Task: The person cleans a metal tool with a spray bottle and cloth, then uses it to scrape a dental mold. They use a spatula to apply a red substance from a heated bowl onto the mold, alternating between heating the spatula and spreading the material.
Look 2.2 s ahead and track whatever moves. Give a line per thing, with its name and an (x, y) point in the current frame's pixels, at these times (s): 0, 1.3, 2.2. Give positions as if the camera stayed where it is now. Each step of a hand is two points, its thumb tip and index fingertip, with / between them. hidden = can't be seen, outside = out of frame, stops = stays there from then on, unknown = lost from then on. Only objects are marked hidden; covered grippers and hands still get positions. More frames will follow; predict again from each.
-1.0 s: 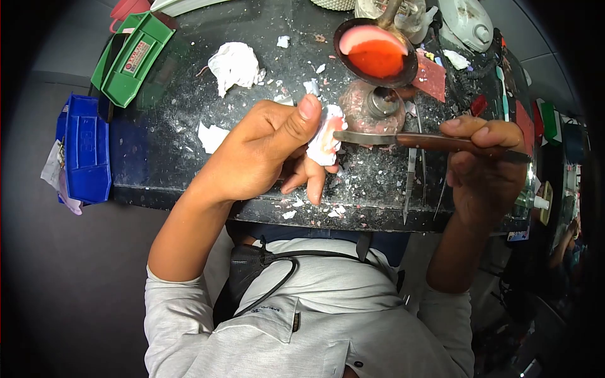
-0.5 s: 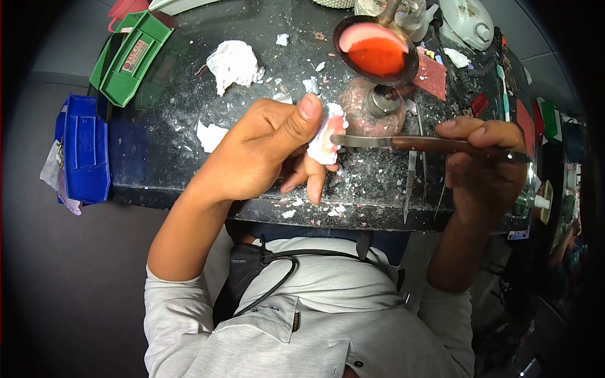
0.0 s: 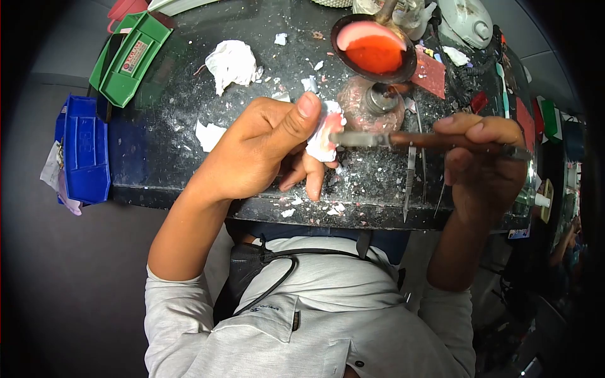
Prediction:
white dental mold with pink wax: (325, 132) (328, 126) (327, 150)
wooden-handled metal wax spatula: (427, 141) (470, 111) (424, 142)
left hand: (311, 87)/(324, 168) (315, 85)/(338, 144) (316, 100)/(322, 137)
right hand: (451, 160)/(477, 132) (504, 125)/(511, 107) (448, 165)/(477, 135)

